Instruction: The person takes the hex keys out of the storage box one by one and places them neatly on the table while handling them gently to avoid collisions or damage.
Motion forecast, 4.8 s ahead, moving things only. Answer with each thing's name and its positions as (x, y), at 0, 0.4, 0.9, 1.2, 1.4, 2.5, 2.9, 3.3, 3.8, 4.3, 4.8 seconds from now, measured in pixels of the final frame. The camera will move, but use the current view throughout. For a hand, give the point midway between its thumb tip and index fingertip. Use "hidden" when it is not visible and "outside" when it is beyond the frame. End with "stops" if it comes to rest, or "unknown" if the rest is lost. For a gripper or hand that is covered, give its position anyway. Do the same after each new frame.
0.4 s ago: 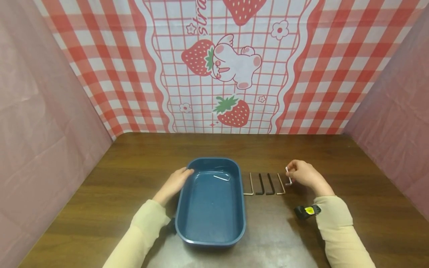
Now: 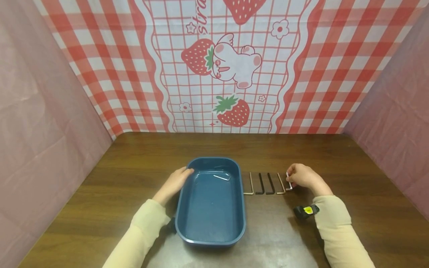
right hand: (291, 178) (290, 179) (288, 180) (289, 180) (290, 181) (266, 164) (256, 165) (244, 162) (232, 165) (226, 169) (221, 177)

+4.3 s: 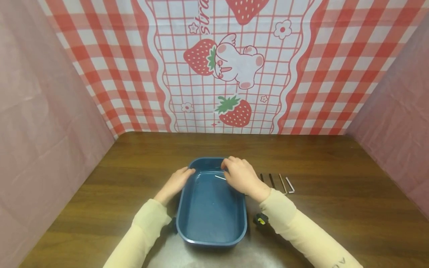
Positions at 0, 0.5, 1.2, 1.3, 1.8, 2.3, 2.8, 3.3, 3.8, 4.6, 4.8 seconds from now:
short thin silver hex key: (222, 178) (222, 178) (218, 184) (219, 186) (220, 190) (221, 188) (222, 186) (224, 184) (236, 167) (268, 162) (274, 163)
right hand: (228, 170) (223, 178) (224, 182) (224, 184) (224, 189) (222, 181) (222, 179) (222, 172) (238, 160) (270, 156) (276, 156)

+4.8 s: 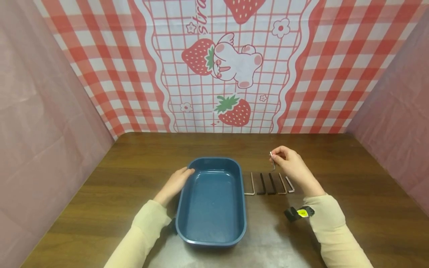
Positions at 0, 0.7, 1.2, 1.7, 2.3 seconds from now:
short thin silver hex key: (273, 162) (290, 168) (298, 178) (299, 183) (298, 184)
right hand: (275, 156) (290, 161) (296, 170) (298, 176) (298, 177)

